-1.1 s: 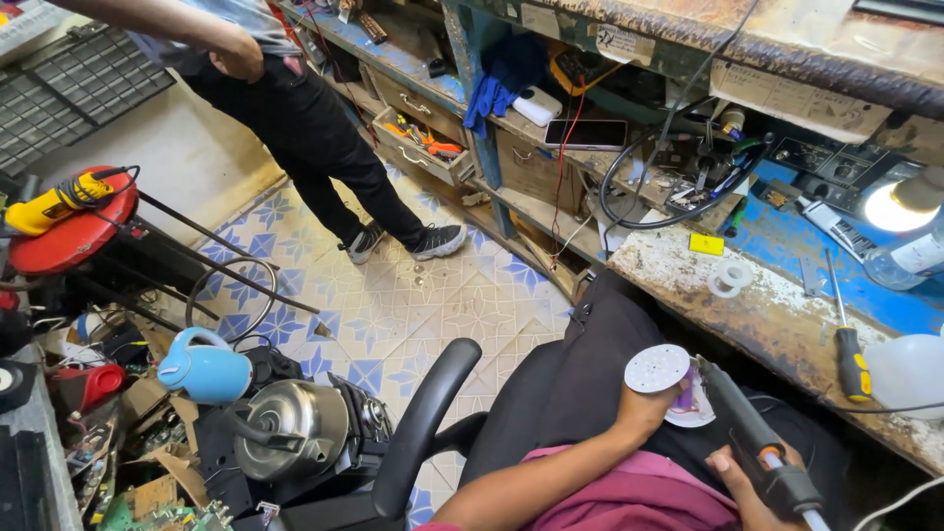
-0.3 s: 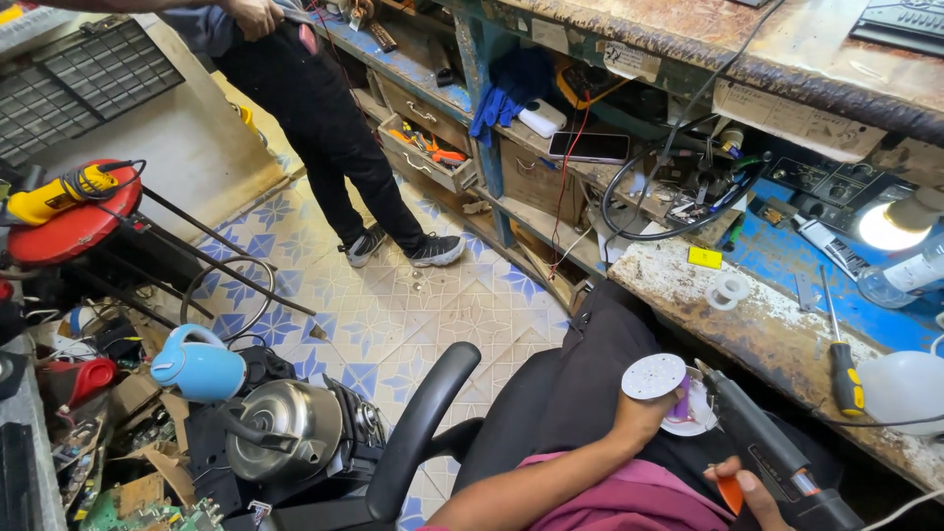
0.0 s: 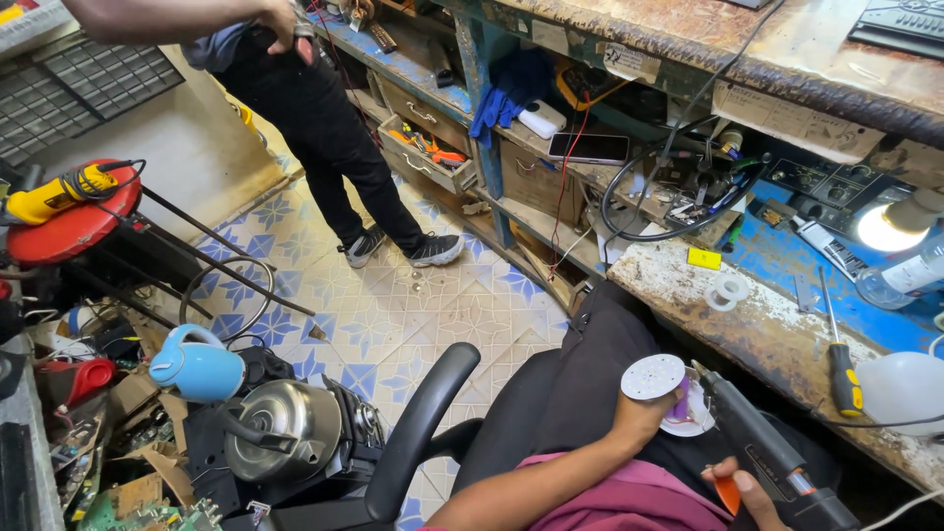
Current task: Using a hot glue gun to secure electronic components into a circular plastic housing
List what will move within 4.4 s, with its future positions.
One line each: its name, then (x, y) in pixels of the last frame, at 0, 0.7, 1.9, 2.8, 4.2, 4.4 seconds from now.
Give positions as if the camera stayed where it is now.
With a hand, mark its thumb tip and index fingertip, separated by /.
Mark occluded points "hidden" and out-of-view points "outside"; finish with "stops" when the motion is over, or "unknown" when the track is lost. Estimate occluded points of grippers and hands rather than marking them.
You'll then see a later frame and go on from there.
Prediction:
black hot glue gun with orange trigger: (761, 447) (763, 449) (765, 452) (817, 448) (919, 470) (924, 472)
round white housing with purple batteries and LED disc: (680, 406) (683, 408) (685, 408) (680, 404) (703, 396) (701, 397)
left hand: (682, 392)/(667, 368) (683, 393)/(673, 373) (686, 393)/(674, 370) (683, 398)/(666, 374) (719, 390)/(679, 365) (716, 392)/(678, 367)
right hand: (737, 468)/(726, 466) (738, 471)/(719, 475) (739, 466)/(727, 468) (807, 465)/(772, 460) (943, 502)/(884, 456) outside/(884, 450)

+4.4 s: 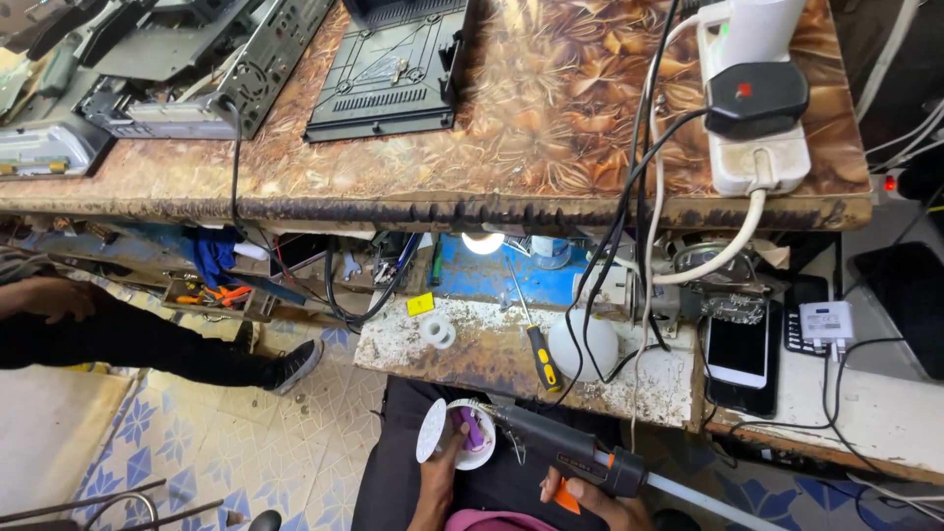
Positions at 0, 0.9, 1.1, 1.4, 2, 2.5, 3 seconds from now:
black hot glue gun with orange trigger: (565, 447) (510, 475) (503, 475) (523, 482) (515, 487) stops
round white housing with purple batteries and LED disc: (466, 434) (450, 445) (431, 444) (405, 460) (402, 459) (398, 464) (392, 480)
left hand: (466, 428)/(445, 413) (445, 443)/(433, 420) (425, 443)/(415, 419) (400, 447)/(392, 427) (382, 456)/(384, 422) (356, 474)/(380, 432) (347, 489)/(370, 443)
right hand: (574, 471)/(548, 435) (510, 510)/(499, 509) (502, 513)/(489, 510) (508, 511)/(499, 501) (502, 520)/(492, 508) stops

